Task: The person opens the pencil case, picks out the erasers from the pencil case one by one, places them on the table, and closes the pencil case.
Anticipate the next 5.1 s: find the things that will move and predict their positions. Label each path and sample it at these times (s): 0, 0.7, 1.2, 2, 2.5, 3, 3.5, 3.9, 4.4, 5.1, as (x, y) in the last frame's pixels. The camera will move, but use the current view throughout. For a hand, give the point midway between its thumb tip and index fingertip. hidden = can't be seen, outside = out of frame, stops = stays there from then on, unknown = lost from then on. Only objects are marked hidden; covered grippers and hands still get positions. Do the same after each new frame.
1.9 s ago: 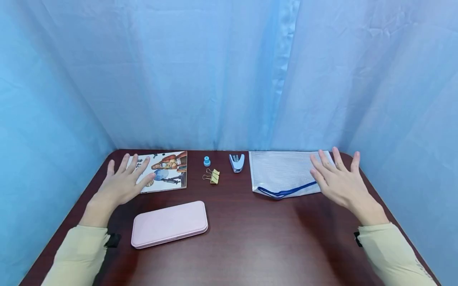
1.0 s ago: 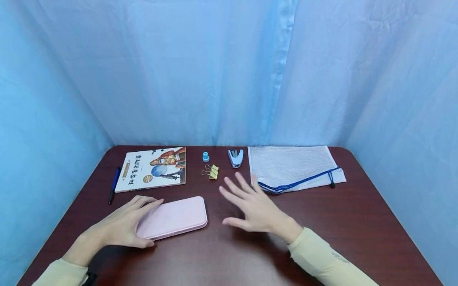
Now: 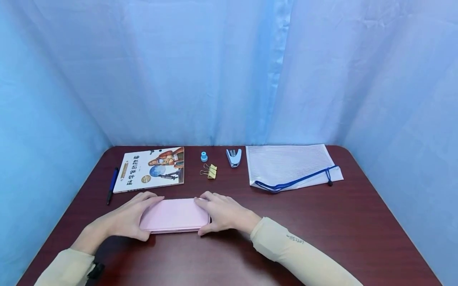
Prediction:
pink pencil case: (174, 215) (171, 215) (172, 216) (173, 213) (175, 205) (176, 202) stops
left hand: (164, 214) (157, 214) (156, 215) (158, 211) (149, 202) stops
right hand: (200, 213) (202, 213) (202, 212) (202, 201) (211, 183) (212, 184) (214, 187) (204, 199) (199, 209) (199, 209)

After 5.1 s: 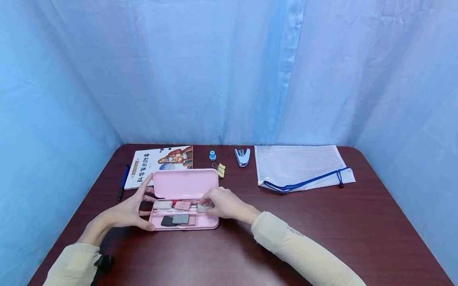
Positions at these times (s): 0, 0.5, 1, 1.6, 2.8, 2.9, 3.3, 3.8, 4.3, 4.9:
off-white eraser: (204, 208) (204, 209) (217, 204) (250, 208) stops
right hand: (207, 208) (207, 208) (219, 202) (252, 207) (245, 195) (240, 194) (220, 194) (197, 202) (192, 208) (193, 207)

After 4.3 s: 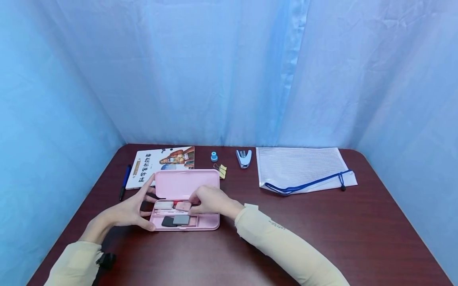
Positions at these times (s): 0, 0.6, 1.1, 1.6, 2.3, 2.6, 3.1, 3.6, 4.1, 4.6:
pink eraser: (183, 207) (183, 207) (181, 208) (182, 208) (202, 200) (224, 191) (266, 189) (279, 203) (279, 208) (280, 208)
right hand: (193, 208) (193, 208) (190, 208) (188, 207) (209, 197) (230, 190) (273, 187) (285, 201) stops

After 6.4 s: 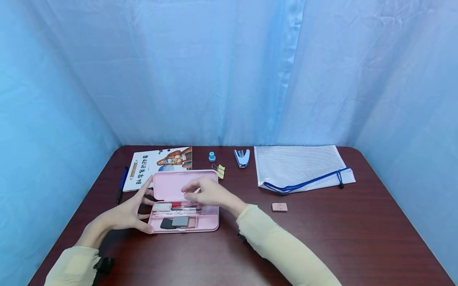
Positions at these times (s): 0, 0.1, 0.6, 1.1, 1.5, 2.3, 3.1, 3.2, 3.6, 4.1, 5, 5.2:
white eraser: (163, 207) (163, 207) (163, 207) (163, 207) (161, 209) (159, 210) (171, 199) (175, 198) (213, 191) (267, 191) (306, 205) (307, 205)
right hand: (188, 193) (184, 196) (177, 205) (174, 207) (170, 209) (168, 213) (179, 200) (184, 198) (220, 190) (274, 190) (311, 200) (312, 200)

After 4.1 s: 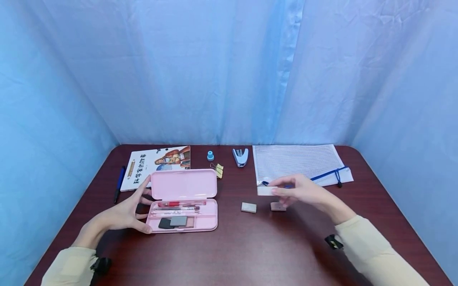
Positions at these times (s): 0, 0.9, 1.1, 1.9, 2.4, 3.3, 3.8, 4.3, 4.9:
white eraser: (266, 191) (305, 204) stops
right hand: (273, 190) (309, 200) (310, 199) (310, 193) (269, 188) (192, 212) (179, 221) stops

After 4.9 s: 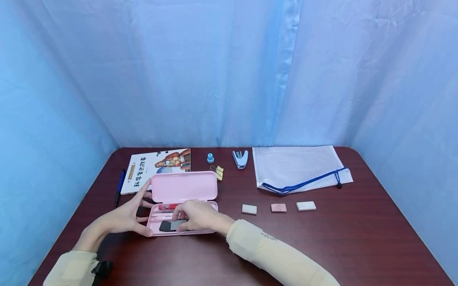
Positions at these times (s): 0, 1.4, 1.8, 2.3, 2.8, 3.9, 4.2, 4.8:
gray eraser: (177, 225) (186, 220) (218, 217) (244, 219) (252, 225) stops
right hand: (181, 225) (193, 218) (223, 215) (250, 216) (258, 222) (256, 221) (243, 216) (201, 212)

